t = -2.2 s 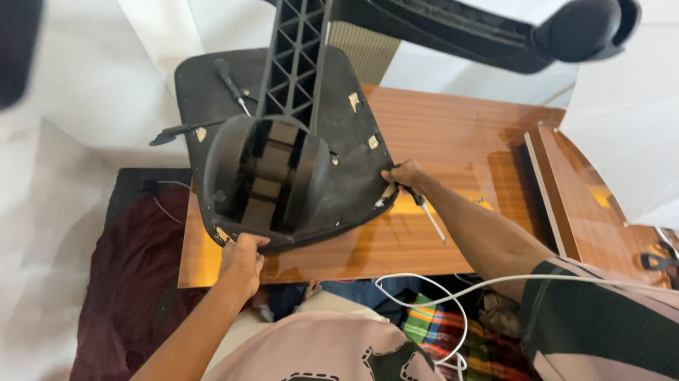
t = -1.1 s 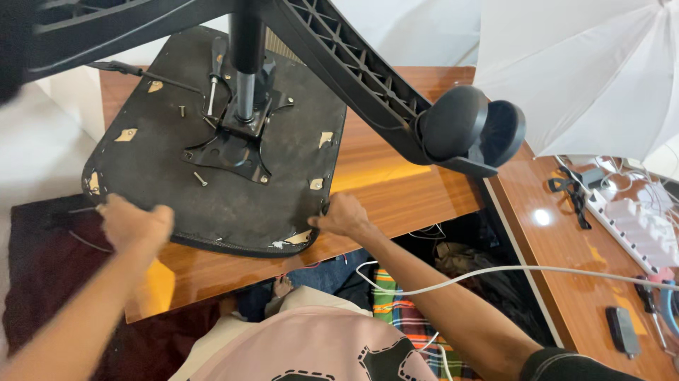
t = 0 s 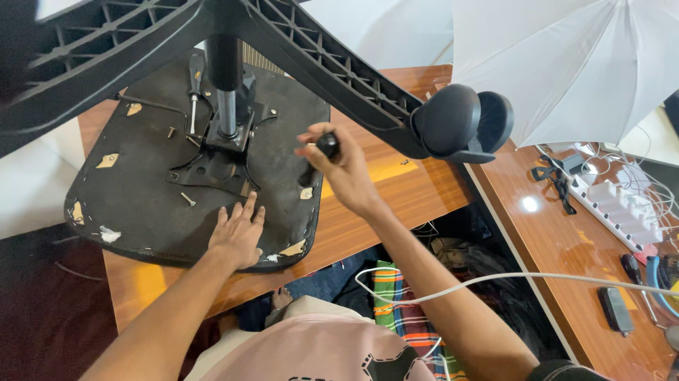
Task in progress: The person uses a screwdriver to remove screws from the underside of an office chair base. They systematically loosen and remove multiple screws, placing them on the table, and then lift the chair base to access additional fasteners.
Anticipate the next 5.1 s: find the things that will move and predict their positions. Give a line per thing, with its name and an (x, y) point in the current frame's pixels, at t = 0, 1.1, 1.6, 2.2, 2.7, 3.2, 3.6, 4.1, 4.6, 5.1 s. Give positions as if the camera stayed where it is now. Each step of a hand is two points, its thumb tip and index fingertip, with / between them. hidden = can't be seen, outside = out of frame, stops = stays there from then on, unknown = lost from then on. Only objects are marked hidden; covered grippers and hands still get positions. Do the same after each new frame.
black-handled screwdriver: (316, 161) (268, 170) (273, 168) (255, 171) (256, 174) (258, 171) (259, 173) (261, 173) stops
right hand: (311, 151)/(314, 135) (264, 147)/(292, 151) (287, 166)/(278, 149) (263, 169)/(251, 159) (263, 172)/(258, 164) (260, 169)/(254, 154) (253, 157)/(264, 150) (256, 156)/(260, 150) (263, 159)/(268, 153) (262, 159)/(271, 149)

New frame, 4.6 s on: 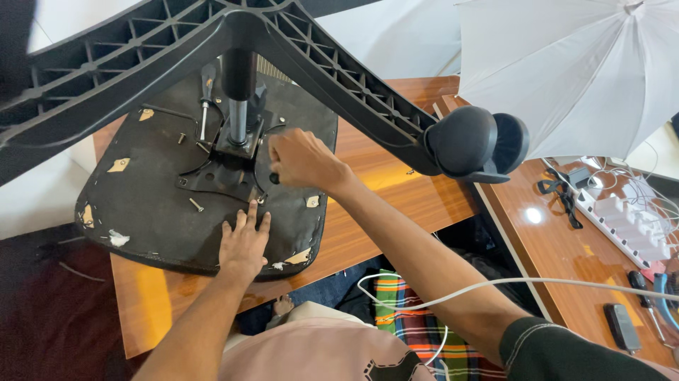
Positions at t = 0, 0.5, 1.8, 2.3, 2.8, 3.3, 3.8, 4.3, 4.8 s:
left hand: (263, 263)/(267, 213) (261, 261)/(264, 214) (253, 258)/(264, 217) (252, 245)/(266, 220) (251, 254)/(266, 227) stops
right hand: (274, 164)/(279, 158) (274, 165)/(282, 155) (285, 164)/(278, 144) (288, 161)/(284, 143) (289, 161)/(284, 141) (283, 151)/(278, 134) (289, 155)/(280, 137) (290, 159)/(284, 142) (284, 157)/(282, 140)

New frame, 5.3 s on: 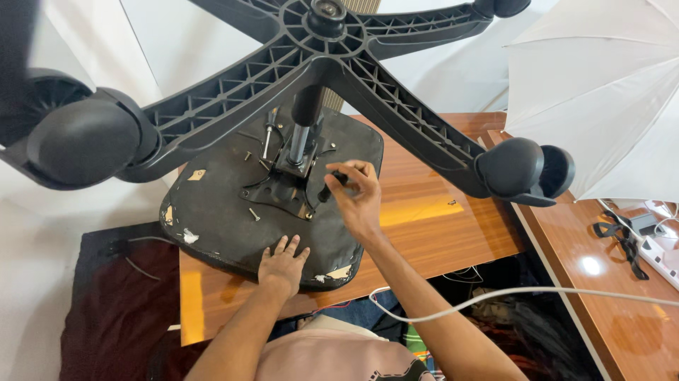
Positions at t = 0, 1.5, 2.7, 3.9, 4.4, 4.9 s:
left hand: (289, 276)/(307, 248) (284, 263)/(307, 234) (279, 265)/(310, 233) (275, 268)/(305, 231) stops

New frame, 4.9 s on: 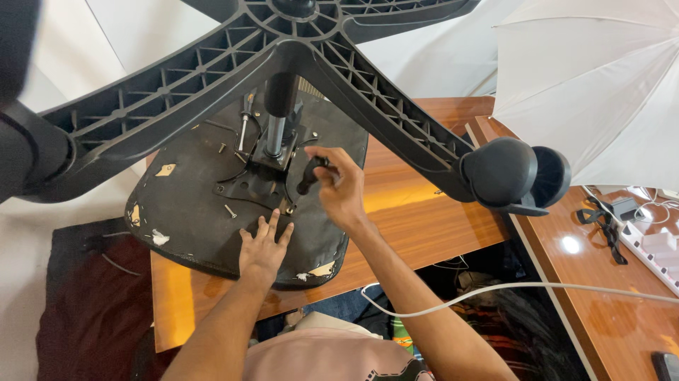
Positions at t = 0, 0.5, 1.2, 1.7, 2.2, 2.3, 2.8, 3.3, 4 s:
silver screw: (290, 212) (289, 212) (290, 211) (292, 210) (295, 209) (296, 209) (300, 209) (302, 210) (307, 209)
left hand: (262, 262)/(291, 222) (261, 264)/(292, 223) (260, 263)/(291, 223) (261, 260)/(291, 222) (270, 248)/(292, 219) (272, 247)/(294, 220) (274, 246)/(294, 215) (272, 251)/(294, 212) (271, 251)/(294, 207)
right hand: (317, 171)/(307, 152) (322, 171)/(310, 149) (323, 167)/(315, 148) (324, 167)/(315, 150) (327, 174)/(314, 150) (318, 174)/(311, 151) (319, 174)/(303, 155) (321, 174)/(311, 152) (304, 180)/(304, 163)

